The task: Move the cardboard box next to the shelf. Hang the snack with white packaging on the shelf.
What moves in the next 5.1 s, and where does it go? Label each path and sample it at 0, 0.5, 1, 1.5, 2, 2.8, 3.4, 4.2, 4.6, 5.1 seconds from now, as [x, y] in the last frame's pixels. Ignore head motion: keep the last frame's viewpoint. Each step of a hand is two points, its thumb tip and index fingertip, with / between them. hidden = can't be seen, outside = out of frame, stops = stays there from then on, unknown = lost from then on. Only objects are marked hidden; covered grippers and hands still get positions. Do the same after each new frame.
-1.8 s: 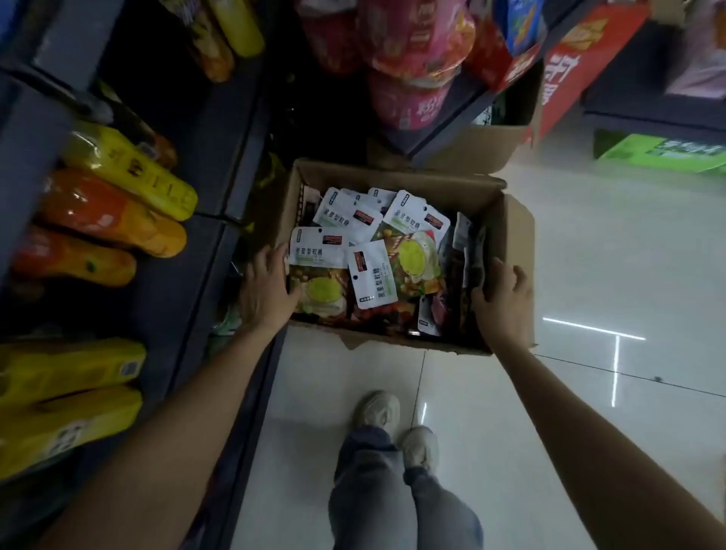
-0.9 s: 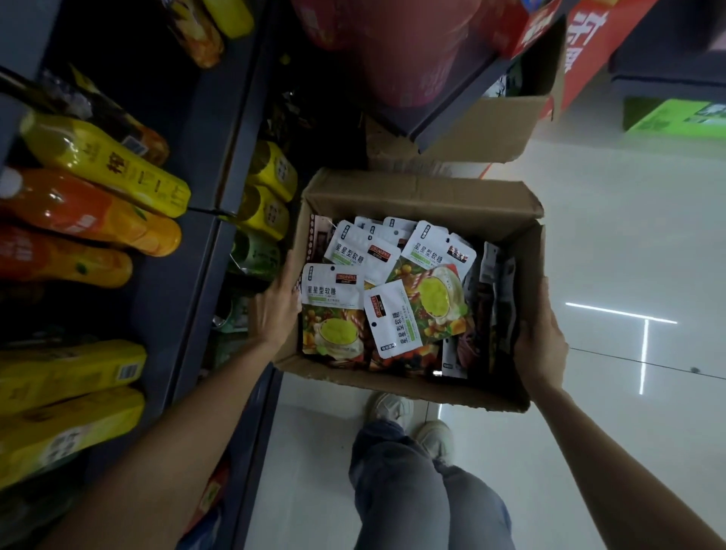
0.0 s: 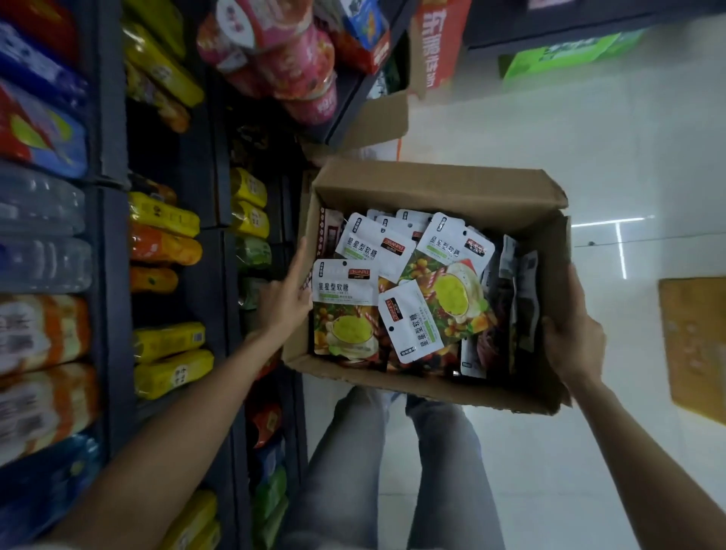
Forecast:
open cardboard box: [429, 286] outside outside outside outside outside outside outside stops
white and green star gummy pouch: [345, 311] [345, 311] [345, 311] [345, 311] [345, 311] [345, 311] [345, 311] [345, 311] outside hidden
white and green star gummy pouch: [434, 311] [434, 311] [434, 311] [434, 311] [434, 311] [434, 311] [434, 311] [434, 311] outside hidden
left hand: [307, 289]/[298, 237] [567, 329]/[604, 258] outside unknown
right hand: [554, 320]/[572, 263] outside unknown

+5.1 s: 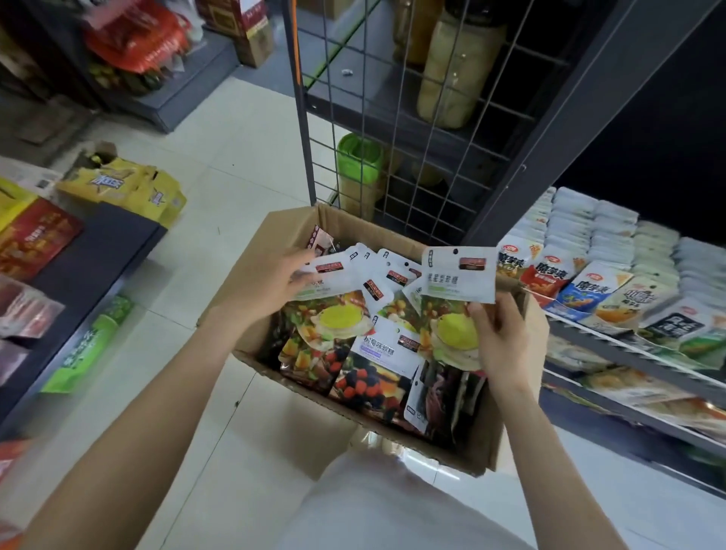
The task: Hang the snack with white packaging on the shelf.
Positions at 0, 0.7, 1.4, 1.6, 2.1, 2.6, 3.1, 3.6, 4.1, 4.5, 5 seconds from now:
white and green star gummy pouch: [329, 301] [576, 227] outside outside outside outside outside stops
white and green star gummy pouch: [457, 308] [581, 281] outside outside outside outside outside outside outside outside outside
left hand: [316, 276]/[315, 272] [655, 205]/[662, 165] outside outside outside outside outside outside outside outside outside
right hand: [475, 302]/[475, 296] [725, 290]/[714, 268] outside outside outside outside outside outside outside outside outside

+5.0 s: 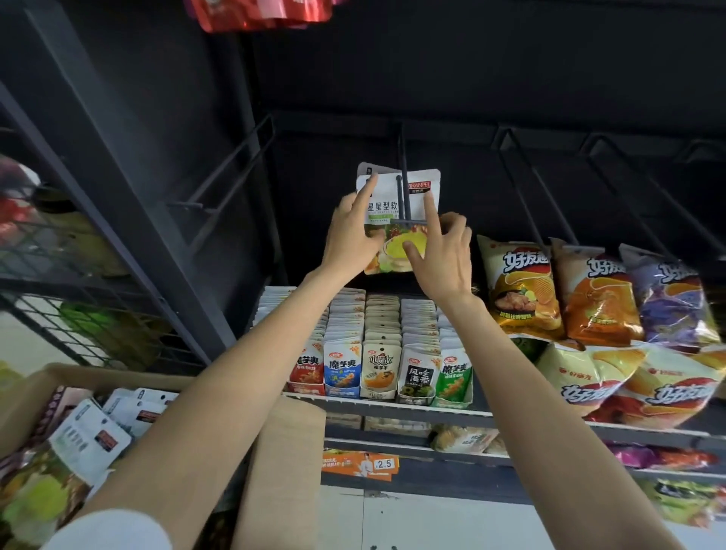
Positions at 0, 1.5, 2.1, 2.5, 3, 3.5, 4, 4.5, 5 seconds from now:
white and green star gummy pouch: [399, 221] [399, 198] stops
white and green star gummy pouch: [62, 467] [61, 482] outside [138, 423] [376, 301] [394, 278] [389, 271] [392, 212] [392, 212]
white and green star gummy pouch: hidden [184, 446] [200, 422] [300, 450] [416, 354] [425, 326] [426, 323] [427, 285] [416, 278]
left hand: [382, 233]/[371, 176] [80, 462]/[61, 425] outside [135, 388]/[134, 371] [353, 258]/[360, 271] [371, 227]/[358, 267] [370, 222]/[358, 263] [349, 211]/[343, 199] [381, 269]/[367, 235]
right hand: [409, 241]/[432, 194] [193, 445]/[210, 418] [193, 423]/[189, 414] [302, 408]/[296, 405] [436, 308]/[435, 310] [445, 280]/[445, 282] [450, 276]/[448, 278] [447, 243]/[474, 227] [435, 232]/[433, 228]

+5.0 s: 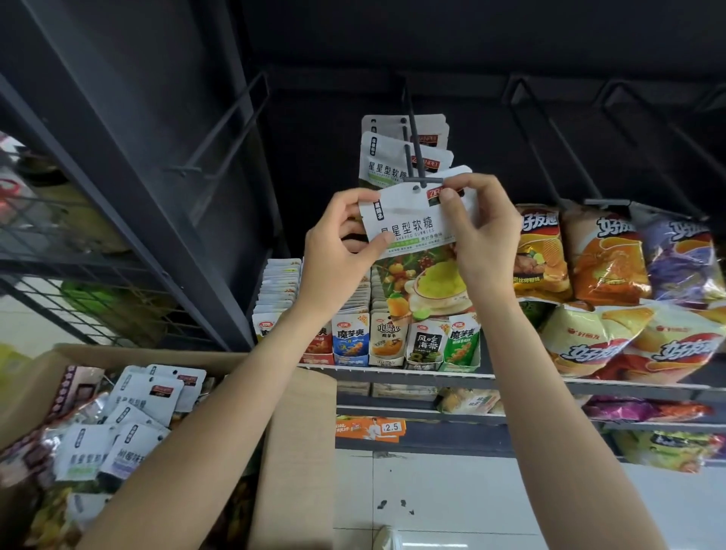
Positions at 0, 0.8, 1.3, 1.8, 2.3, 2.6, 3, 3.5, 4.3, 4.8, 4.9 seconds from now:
white and green star gummy pouch: [424, 244] [404, 170] stops
white raspberry gummy pouch: hidden hidden hidden [69, 545] [88, 517] [82, 514] [76, 487] [172, 396] [402, 229] stops
white raspberry gummy pouch: [130, 454] [130, 454] [130, 454] [130, 454] [157, 452] [158, 421] [185, 393] [301, 398] [443, 259] stops
left hand: [392, 233]/[377, 197] [388, 199]/[376, 145] [198, 363]/[215, 349] [100, 522]/[100, 464] [90, 477]/[84, 463] [95, 478]/[90, 465] [95, 436]/[98, 432] [186, 358]/[186, 346] [382, 184]/[380, 188] stops
right hand: [448, 191]/[446, 187] [421, 195]/[431, 143] [307, 348]/[301, 341] [159, 465]/[164, 427] [167, 443]/[181, 428] [188, 399]/[195, 399] [202, 384]/[200, 378] [311, 356]/[302, 351] [470, 205]/[465, 210] [467, 207]/[460, 208] [469, 211]/[462, 210]

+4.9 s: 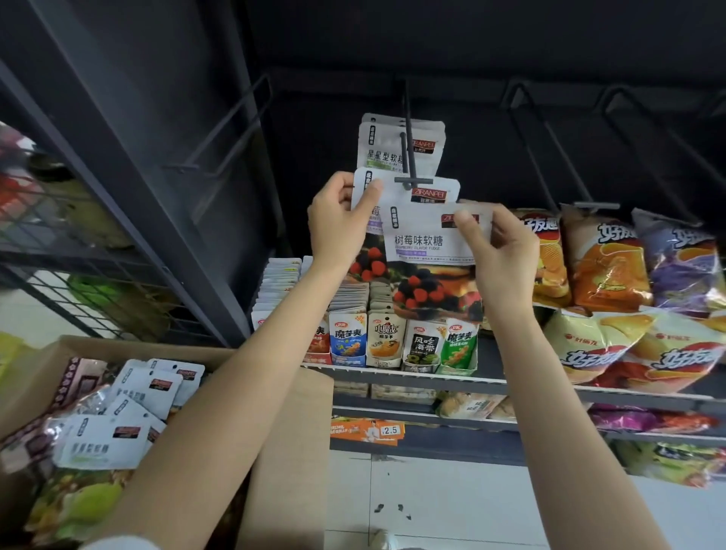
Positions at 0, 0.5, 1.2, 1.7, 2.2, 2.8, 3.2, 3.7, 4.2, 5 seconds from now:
white raspberry gummy pouch: [394, 227] [393, 157] [393, 157] hidden hidden hidden hidden hidden hidden hidden
white raspberry gummy pouch: [436, 261] [422, 249] [405, 212] [403, 183] stops
white and green star gummy pouch: [94, 473] [94, 473] [94, 473] [94, 473] [94, 473] [121, 469] [133, 477] [74, 426] [154, 377] [406, 235]
white and green star gummy pouch: hidden hidden hidden hidden hidden [232, 436] [235, 451] [128, 428] [225, 381] [429, 290]
left hand: [378, 181]/[372, 188] [353, 182]/[350, 188] [378, 197]/[371, 164] [360, 231]/[358, 194] [120, 454]/[126, 439] [90, 470]/[73, 430] [108, 456]/[101, 443] [69, 427]/[74, 408] [157, 356]/[147, 345] [374, 189]/[377, 201]
right hand: [461, 212]/[455, 211] [448, 194]/[453, 197] [414, 215]/[427, 165] [409, 243]/[424, 200] [258, 422]/[244, 412] [216, 468]/[213, 424] [228, 446]/[232, 448] [137, 438]/[120, 417] [203, 383]/[220, 353] [461, 245]/[459, 250]

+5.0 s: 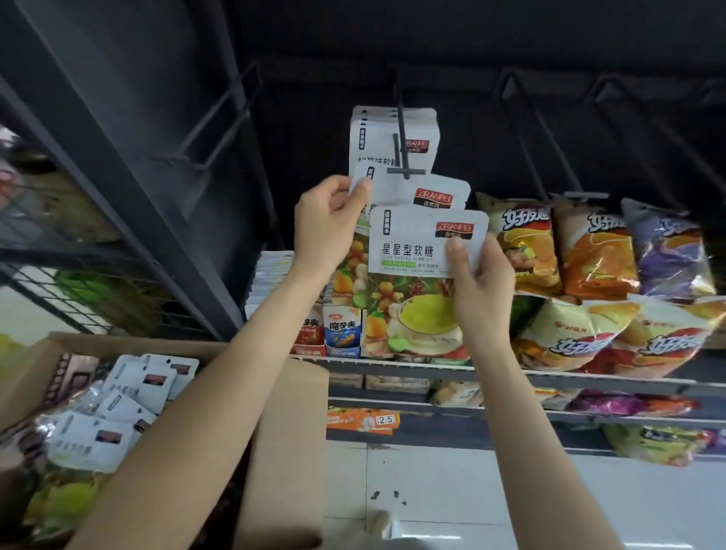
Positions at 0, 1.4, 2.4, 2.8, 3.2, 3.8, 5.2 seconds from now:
white and green star gummy pouch: [399, 227] [388, 161] hidden hidden hidden hidden hidden
white and green star gummy pouch: [423, 281] [409, 238] [394, 188] stops
white and green star gummy pouch: [79, 471] [79, 471] [79, 471] [79, 471] [95, 463] [63, 449] [390, 237]
white and green star gummy pouch: [123, 414] [123, 414] [123, 414] [123, 414] [128, 437] [180, 365] [452, 350]
left hand: [367, 180]/[370, 193] [345, 198]/[343, 172] [311, 279]/[312, 248] [106, 446]/[101, 411] [89, 463]/[64, 423] [39, 421]/[42, 410] [377, 184]/[373, 187]
right hand: [455, 236]/[452, 241] [436, 191]/[434, 175] [391, 267]/[390, 255] [219, 410]/[213, 393] [148, 436]/[171, 414] [209, 366]/[224, 365] [500, 304]/[499, 292]

